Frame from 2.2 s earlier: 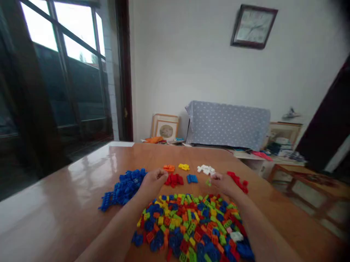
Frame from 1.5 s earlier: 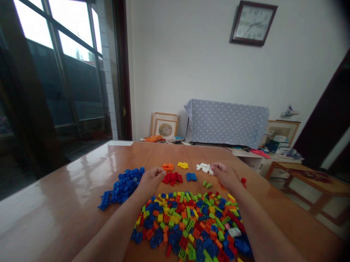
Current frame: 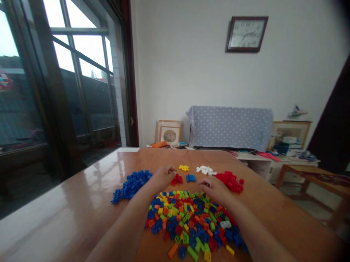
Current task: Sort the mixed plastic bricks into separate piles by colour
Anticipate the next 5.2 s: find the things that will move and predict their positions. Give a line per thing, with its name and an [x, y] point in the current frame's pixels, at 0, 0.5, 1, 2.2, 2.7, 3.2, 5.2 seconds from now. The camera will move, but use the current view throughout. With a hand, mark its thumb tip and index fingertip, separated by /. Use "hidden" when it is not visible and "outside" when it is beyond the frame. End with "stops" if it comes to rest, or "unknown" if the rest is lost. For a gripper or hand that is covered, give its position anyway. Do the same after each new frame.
lime green brick: hidden [181, 194] hidden hidden [203, 183] [206, 184] [207, 183]
left hand: [176, 173]/[177, 174] [178, 189]/[182, 189] [179, 189]/[182, 188] [179, 186]/[180, 187] stops
right hand: [202, 186]/[201, 189] [187, 196]/[192, 196] [188, 187]/[190, 191] [207, 182]/[210, 187] [202, 185]/[206, 182] [209, 184]/[211, 185] unknown

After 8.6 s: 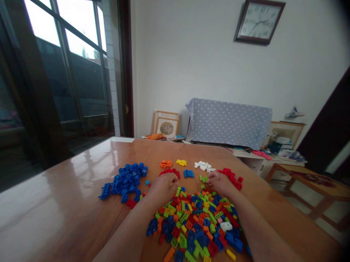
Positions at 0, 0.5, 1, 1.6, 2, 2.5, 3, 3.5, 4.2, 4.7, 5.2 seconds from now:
pile of dark blue bricks: [125, 181] [125, 181] [125, 181] [125, 181] [125, 181] [125, 181] [125, 181] [125, 181] [125, 181] [125, 181] [134, 176]
left hand: [177, 183]/[178, 185] [164, 171]/[166, 168] [166, 174]/[169, 174] [174, 180]/[176, 182] [182, 187]/[184, 186] [197, 196]/[198, 195] outside/[260, 251] [261, 258]/[260, 253] [156, 169]/[155, 171] [131, 169]/[131, 166] [137, 171]/[139, 166]
right hand: [210, 181]/[208, 180] [209, 180]/[205, 179] [204, 181]/[202, 180] [235, 154]/[232, 153] [249, 142]/[242, 143] [242, 172]/[238, 175] [237, 187]/[238, 195] [232, 190]/[234, 198] [225, 189]/[224, 194] [215, 177]/[213, 181] [213, 180]/[211, 184]

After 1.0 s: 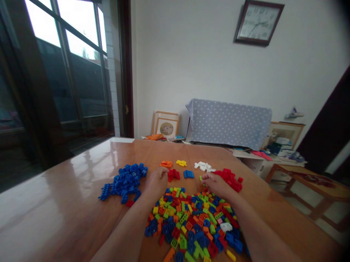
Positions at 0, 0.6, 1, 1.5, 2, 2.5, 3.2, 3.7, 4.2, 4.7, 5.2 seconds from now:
pile of dark blue bricks: [125, 182] [125, 182] [125, 182] [125, 182] [125, 182] [125, 182] [125, 182] [125, 182] [134, 177] [122, 181] [125, 181]
left hand: [166, 174]/[169, 175] [174, 181]/[176, 182] [182, 187]/[184, 187] [197, 197]/[198, 196] outside/[260, 252] [261, 259]/[260, 254] [156, 170]/[155, 171] [131, 169]/[131, 166] [138, 172]/[139, 167] [146, 186]/[150, 183] [156, 188]/[160, 184]
right hand: [204, 182]/[202, 181] [235, 154]/[232, 154] [249, 142]/[242, 143] [242, 172]/[238, 176] [237, 187]/[238, 195] [232, 190]/[234, 199] [225, 190]/[224, 195] [215, 178]/[213, 182] [213, 181]/[211, 184] [209, 183]/[208, 189] [207, 184]/[206, 189]

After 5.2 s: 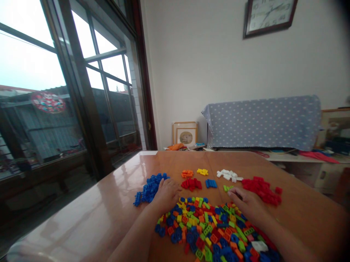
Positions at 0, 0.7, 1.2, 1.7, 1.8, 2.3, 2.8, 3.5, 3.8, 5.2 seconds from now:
pile of dark blue bricks: [151, 188] [159, 185] [159, 187] [158, 187] [158, 187] [158, 186] [160, 184] [161, 179] stops
left hand: [178, 195]/[182, 192] [162, 180]/[164, 181] [164, 183]/[159, 170] [163, 205]/[155, 177] [163, 201]/[154, 177] [164, 201]/[157, 178] [166, 196]/[158, 175] [165, 187]/[157, 172] [169, 185]/[160, 169] [165, 176]/[158, 166]

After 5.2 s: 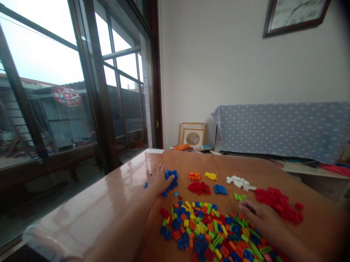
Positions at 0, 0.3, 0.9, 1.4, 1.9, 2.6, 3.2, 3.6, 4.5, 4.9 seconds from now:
pile of dark blue bricks: [170, 180] [167, 181] [161, 182] stops
left hand: [173, 176]/[166, 165] [168, 198]/[162, 172] [174, 192]/[177, 191] [184, 211]/[185, 210] [159, 180]/[160, 182] [163, 180]/[164, 175] [186, 196]/[189, 194] [201, 213]/[200, 215] [165, 180]/[164, 185] [162, 182]/[162, 185]
right hand: [241, 206]/[240, 211] [240, 207]/[240, 211] [241, 207]/[241, 212] [240, 208]/[239, 213] [240, 209]/[239, 214] [245, 203]/[242, 203] [230, 222]/[229, 220] [208, 210]/[205, 204] [225, 201]/[221, 195] [232, 198]/[229, 194]

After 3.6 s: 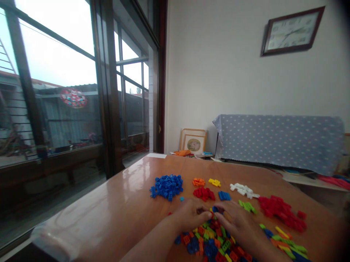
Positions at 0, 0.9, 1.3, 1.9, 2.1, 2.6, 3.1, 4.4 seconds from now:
lime green brick: hidden [245, 210] [249, 208] [253, 207] stops
left hand: [211, 216]/[209, 219] [173, 184]/[172, 189] [170, 186]/[168, 189] [178, 187]/[178, 187] [187, 194]/[189, 193] [202, 203]/[203, 202] [204, 206]/[206, 205] [190, 189]/[191, 183]
right hand: [218, 214]/[214, 208] [233, 206]/[229, 200] [240, 203]/[235, 199] [240, 208]/[235, 205] [233, 211]/[227, 204] [227, 215]/[222, 213] [229, 215]/[225, 213] [227, 211]/[225, 210]

